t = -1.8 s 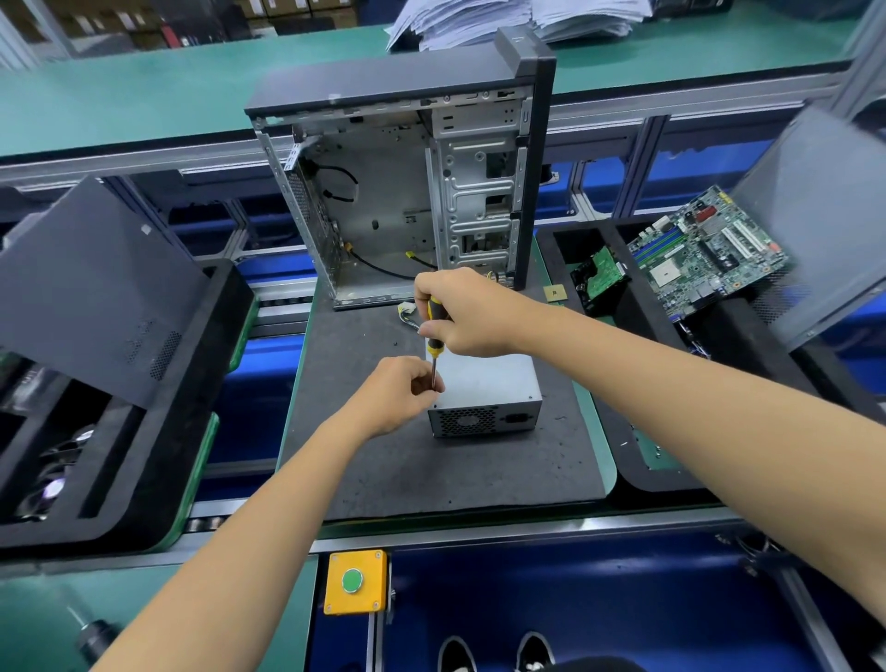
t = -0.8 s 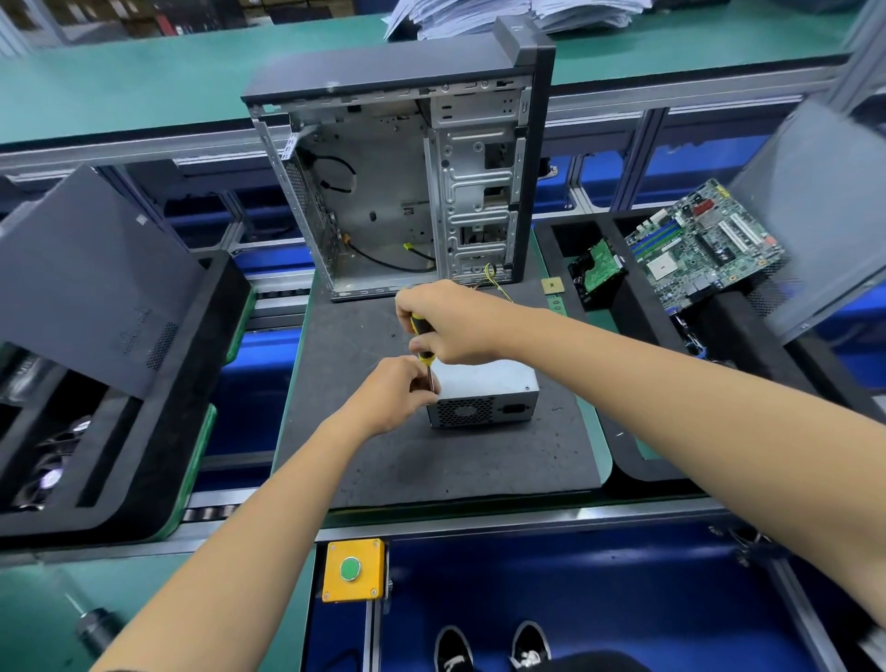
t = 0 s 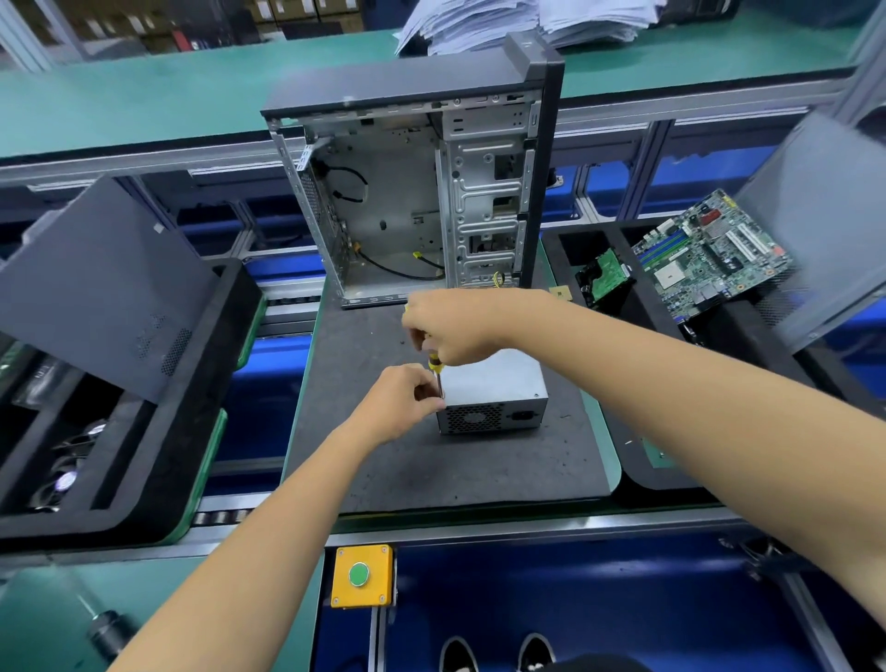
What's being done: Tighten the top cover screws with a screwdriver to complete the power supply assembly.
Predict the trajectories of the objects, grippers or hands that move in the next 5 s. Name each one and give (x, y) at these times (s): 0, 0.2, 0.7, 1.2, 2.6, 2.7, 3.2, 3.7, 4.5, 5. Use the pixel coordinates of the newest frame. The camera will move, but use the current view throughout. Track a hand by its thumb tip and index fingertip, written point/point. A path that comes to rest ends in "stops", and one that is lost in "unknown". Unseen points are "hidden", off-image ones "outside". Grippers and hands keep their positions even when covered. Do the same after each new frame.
right hand: (426, 341)/(426, 339) (405, 332)/(428, 329) (428, 339)/(437, 330) (439, 344)/(431, 342) (405, 335)/(430, 330) (428, 346)/(427, 338) (437, 342)/(435, 338) (432, 341)/(432, 334) (421, 348)/(451, 341) (426, 330)/(445, 328)

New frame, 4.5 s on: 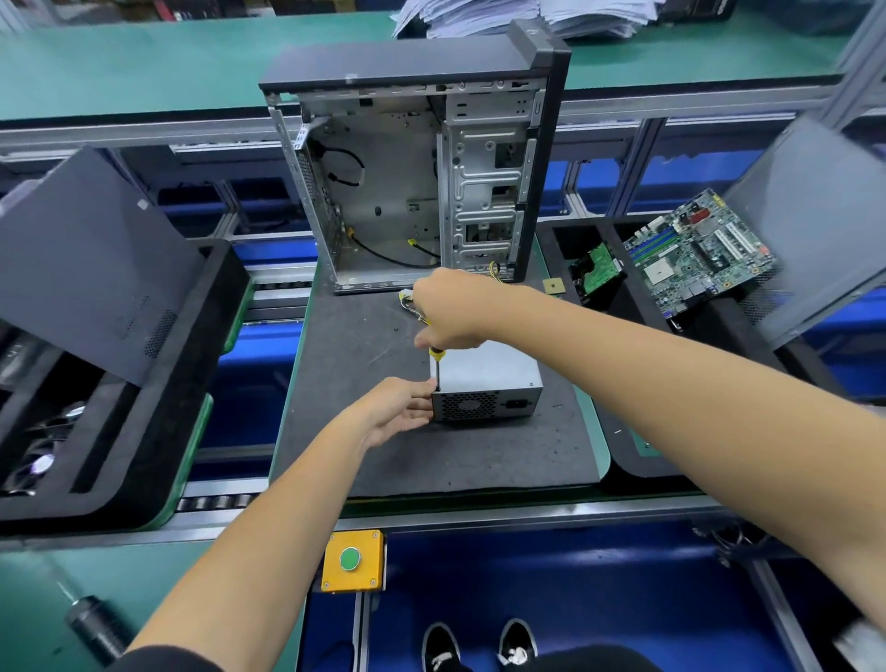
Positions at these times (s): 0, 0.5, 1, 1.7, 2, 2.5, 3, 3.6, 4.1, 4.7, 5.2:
yellow and black screwdriver: (438, 352) (440, 351) (429, 354) (429, 345) (431, 301) (481, 244) (507, 238) (499, 226) (479, 255) (508, 288) (524, 296)
left hand: (438, 381)/(445, 393) (436, 385)/(441, 392) (439, 394)/(434, 388) (438, 389)/(431, 389) (440, 354)/(434, 354) (479, 294)/(477, 293) (499, 308)/(503, 299) (483, 286)/(490, 287) (479, 307)/(478, 309) (503, 343)/(501, 344) (509, 354)/(511, 354)
right hand: (421, 333)/(452, 326) (427, 314)/(446, 312) (412, 331)/(429, 325) (419, 329)/(435, 322) (411, 282)/(436, 283) (468, 226)/(484, 228) (501, 243)/(517, 235) (490, 230)/(507, 224) (470, 238)/(493, 235) (503, 265)/(523, 264) (519, 275)/(533, 274)

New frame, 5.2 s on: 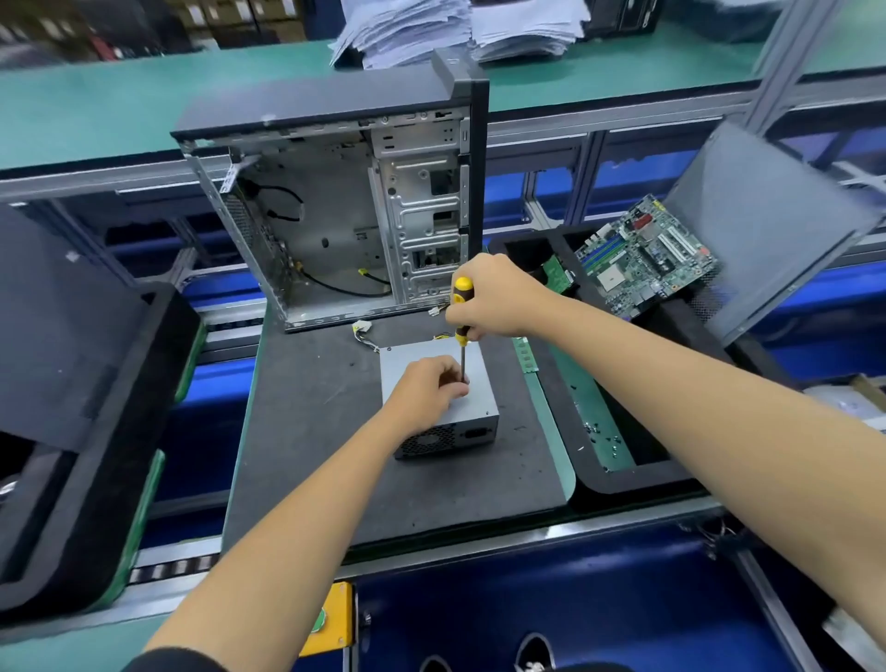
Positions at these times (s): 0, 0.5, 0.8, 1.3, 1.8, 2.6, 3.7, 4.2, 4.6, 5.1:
yellow and black screwdriver: (462, 330) (477, 338) (482, 348) (484, 365) (491, 376) (490, 374) (492, 376) (490, 382) (486, 376) (491, 372)
left hand: (461, 384)/(462, 385) (472, 387)/(477, 389) (480, 397)/(483, 400) (488, 411)/(484, 413) (486, 415)/(485, 408) (482, 417)/(481, 411) (475, 414)/(480, 410) stops
right hand: (457, 308)/(469, 307) (474, 320)/(486, 316) (476, 333)/(478, 330) (474, 361)/(477, 351) (462, 342)/(482, 338) (466, 332)/(483, 333) (483, 336)/(494, 339) (470, 337)/(477, 340) (491, 347)/(487, 350) (488, 350)/(489, 342)

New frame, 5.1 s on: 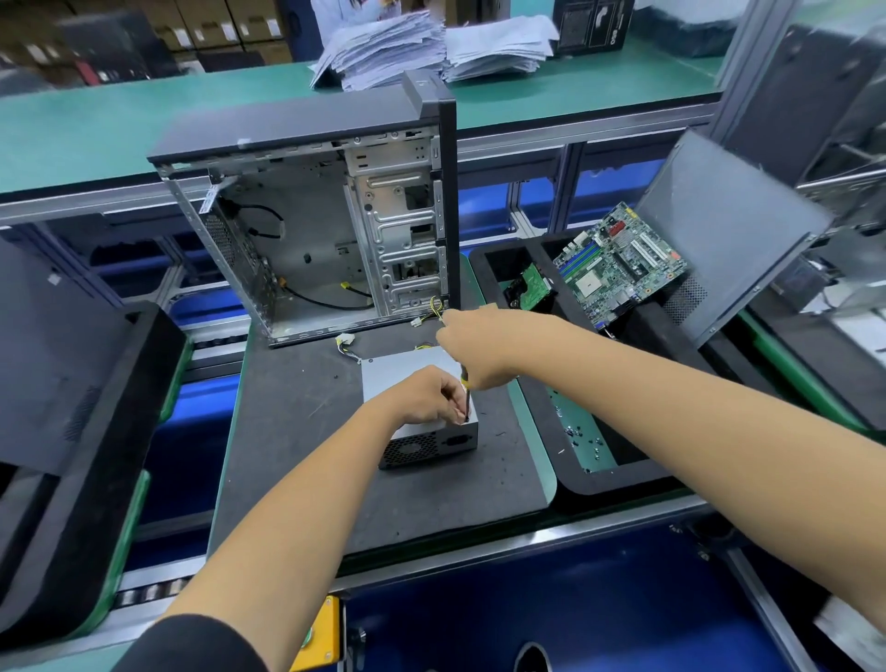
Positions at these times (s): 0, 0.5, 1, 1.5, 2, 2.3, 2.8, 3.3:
yellow and black screwdriver: (465, 380) (465, 388) (465, 390) (464, 381) (464, 392) (462, 364) (486, 334) (487, 409)
left hand: (453, 421)/(458, 414) (445, 421)/(456, 416) (450, 423)/(457, 415) (451, 423)/(456, 414) (453, 421)/(458, 415) (472, 404)/(465, 413) (486, 343)/(474, 339) (491, 379)/(479, 359)
right hand: (461, 359)/(462, 351) (449, 356)/(466, 353) (449, 350)/(458, 350) (467, 353)/(465, 352) (448, 355)/(459, 348) (451, 341)/(468, 335) (489, 326)/(498, 330) (492, 392)/(491, 378)

